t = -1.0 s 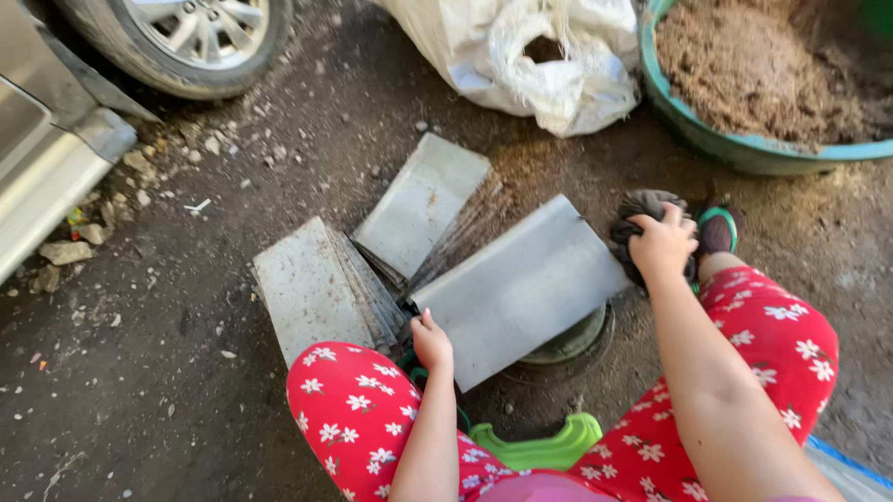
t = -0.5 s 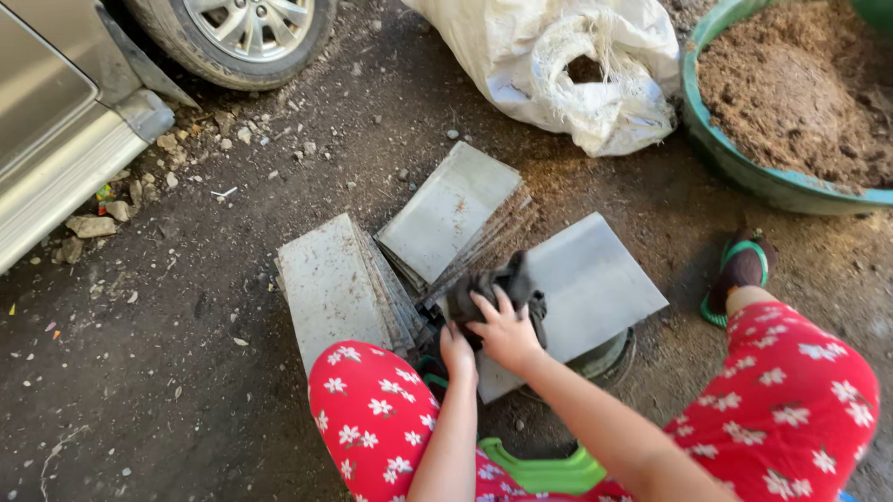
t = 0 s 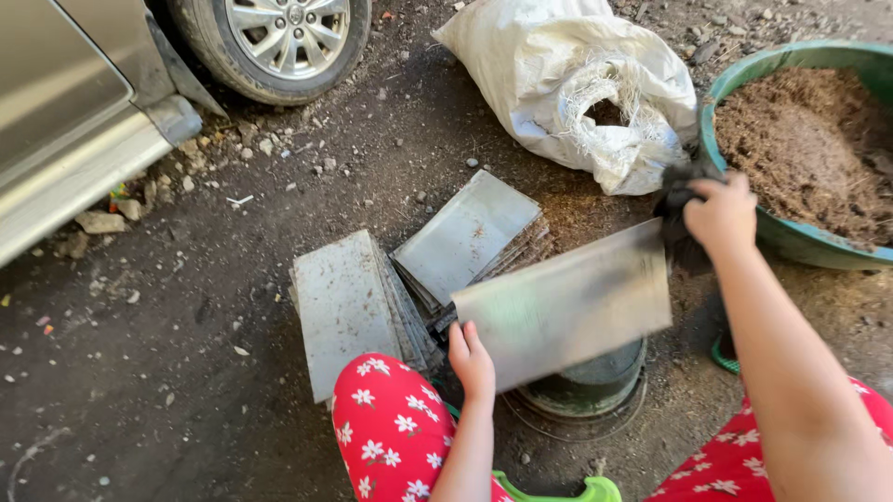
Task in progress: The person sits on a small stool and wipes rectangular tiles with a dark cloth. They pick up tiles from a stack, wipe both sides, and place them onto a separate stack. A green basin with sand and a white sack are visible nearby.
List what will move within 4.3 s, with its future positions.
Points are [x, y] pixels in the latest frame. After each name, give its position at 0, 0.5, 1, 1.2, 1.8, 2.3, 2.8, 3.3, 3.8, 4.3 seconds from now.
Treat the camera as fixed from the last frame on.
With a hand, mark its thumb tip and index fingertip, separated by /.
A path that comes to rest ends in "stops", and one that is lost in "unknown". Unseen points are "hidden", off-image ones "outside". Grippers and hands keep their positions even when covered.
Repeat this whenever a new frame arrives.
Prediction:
rectangular gray metal tile: [564, 307] [565, 278] [527, 284] [532, 258] [486, 219] [563, 245] outside outside outside hidden
dark cloth: [684, 212] [532, 254] [696, 283] [674, 271] [546, 338] [600, 345] stops
left hand: [468, 324]/[467, 325] [482, 321]/[480, 316] [439, 322]/[445, 327] [431, 328]/[437, 322] [425, 321]/[431, 304] [476, 327]/[487, 310] [459, 323]/[461, 323] [439, 329]/[451, 327] [447, 336]/[450, 331] [408, 248]/[402, 243]
right hand: [693, 199]/[688, 182] [548, 294]/[525, 274] [707, 244]/[704, 225] [702, 249]/[685, 238] [559, 344]/[555, 323] [597, 314]/[584, 296] outside outside outside unknown

